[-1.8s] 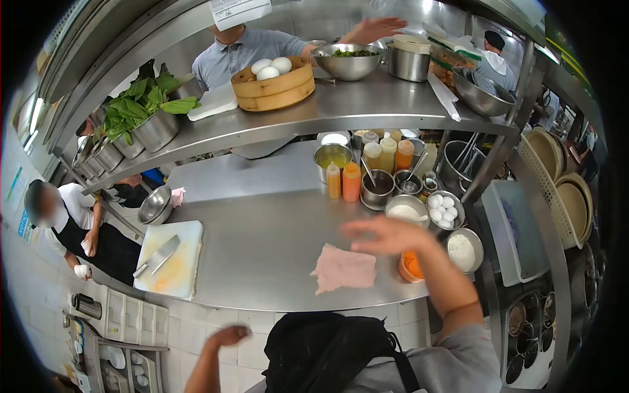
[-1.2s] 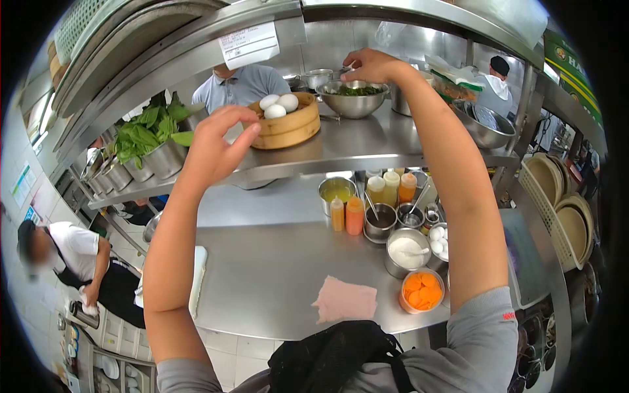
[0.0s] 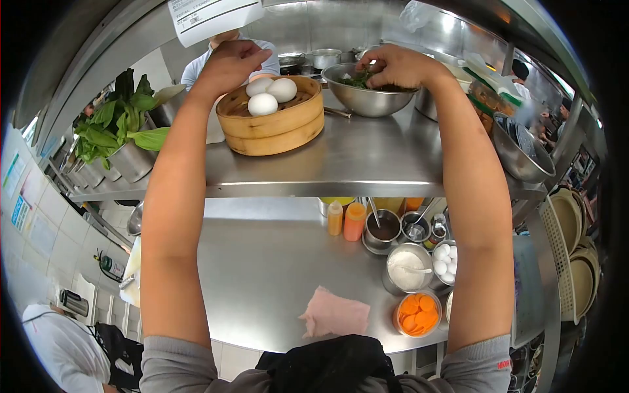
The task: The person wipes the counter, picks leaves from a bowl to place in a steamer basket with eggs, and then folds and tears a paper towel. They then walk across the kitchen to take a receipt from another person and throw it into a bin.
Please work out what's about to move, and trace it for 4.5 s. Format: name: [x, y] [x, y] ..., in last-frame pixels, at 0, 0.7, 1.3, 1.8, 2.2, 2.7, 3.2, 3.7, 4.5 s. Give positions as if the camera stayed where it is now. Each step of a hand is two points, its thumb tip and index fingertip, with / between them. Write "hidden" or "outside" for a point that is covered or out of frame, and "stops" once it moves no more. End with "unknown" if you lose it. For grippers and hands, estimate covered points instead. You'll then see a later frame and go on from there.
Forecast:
bunch of dark green leaves: [364, 77] [358, 81] [364, 84] [361, 84] [363, 80] [370, 58] [362, 82] [369, 71] [373, 60]
left hand: [271, 50]/[259, 58] [277, 55]/[264, 63] [280, 56]/[266, 63] [281, 58]/[268, 66] [279, 56]/[267, 64] [280, 56]/[265, 68] stops
right hand: [367, 84]/[359, 63] [372, 93]/[362, 75] [371, 104]/[354, 78] [369, 105]/[352, 77] [371, 97]/[360, 77] [369, 67]/[362, 55] [367, 104]/[355, 71] [375, 82]/[365, 66] [367, 47]/[372, 39]

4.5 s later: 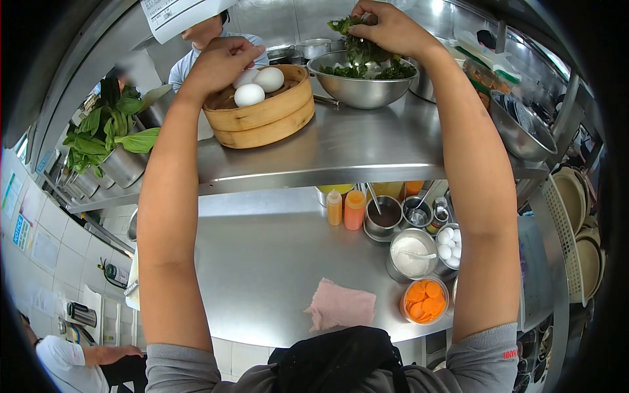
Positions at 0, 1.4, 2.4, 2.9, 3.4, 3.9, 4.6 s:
bunch of dark green leaves: [360, 41] [356, 33] [353, 56] [354, 35] [348, 65] [349, 63] [351, 33]
right hand: [353, 29]/[358, 21] [351, 43]/[355, 35] [359, 75]/[347, 54] [348, 41]/[354, 33] [350, 62]/[349, 35] [361, 78]/[345, 57] [343, 34]/[352, 35]

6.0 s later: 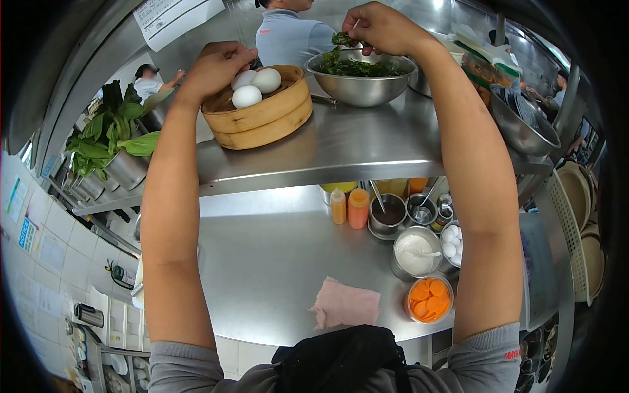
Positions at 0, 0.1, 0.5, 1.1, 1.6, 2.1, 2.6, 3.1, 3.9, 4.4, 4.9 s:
right hand: [351, 31]/[349, 34] [355, 31]/[349, 33] [357, 36]/[348, 30] [349, 28]/[346, 23] [352, 34]/[348, 31] [349, 35]/[349, 30] [346, 37]/[352, 34] [346, 44]/[349, 38] [345, 37]/[337, 30] [340, 43]/[345, 34] [345, 38]/[347, 35]

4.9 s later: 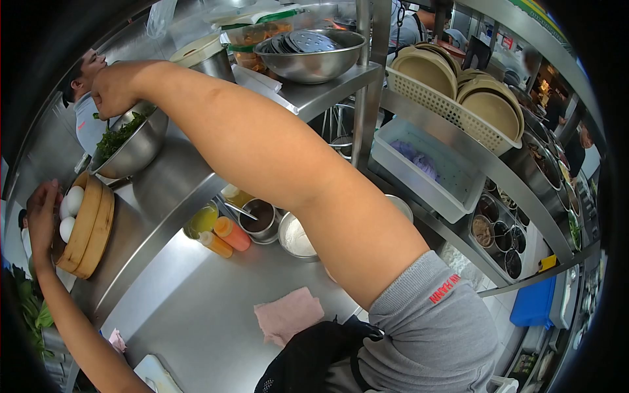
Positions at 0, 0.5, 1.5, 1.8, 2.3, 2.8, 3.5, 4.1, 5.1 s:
bunch of dark green leaves: [99, 117] [102, 118] [105, 115] [106, 117] [107, 117] [107, 117] [108, 119] [109, 121] [116, 136]
right hand: [104, 117]/[107, 109] [106, 118]/[107, 109] [112, 118]/[108, 111] [113, 119]/[107, 110] [115, 116]/[109, 111] [116, 117]/[109, 113] [116, 121]/[109, 114] stops

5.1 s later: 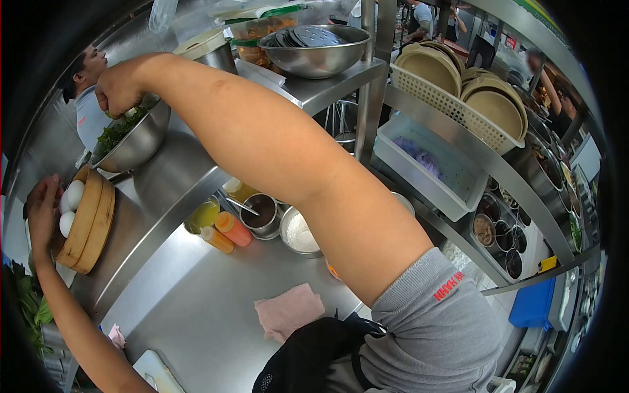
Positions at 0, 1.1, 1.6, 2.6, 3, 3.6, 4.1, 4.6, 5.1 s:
white egg: [64, 201] [64, 201] [64, 201] [63, 226] [62, 228] [48, 209] [51, 203] stops
left hand: [54, 174]/[57, 187] [57, 177]/[60, 186] [63, 184]/[64, 191] [65, 189]/[63, 206] [65, 189]/[60, 210] [40, 179]/[45, 179] [44, 174]/[44, 184] [40, 191]/[39, 164] [45, 192]/[47, 169]
right hand: [116, 116]/[110, 110] [117, 116]/[110, 110] [117, 116]/[110, 110] [116, 116]/[111, 111] [115, 117]/[112, 111] [103, 133]/[115, 114] [102, 129]/[115, 111] [102, 125]/[114, 107] [104, 123]/[116, 105]

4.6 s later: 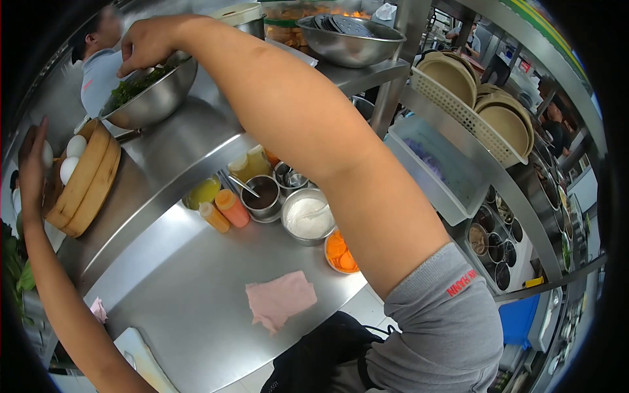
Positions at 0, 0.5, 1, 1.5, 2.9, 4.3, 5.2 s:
white egg: [46, 155] [49, 158] [51, 163] [50, 164] [47, 163] [45, 167] [45, 170]
left hand: [38, 146]/[42, 117] [43, 148]/[49, 123] [49, 128]/[49, 127] [46, 138]/[47, 120] [44, 144]/[46, 117] [41, 137]/[44, 120] [44, 136]/[47, 120]

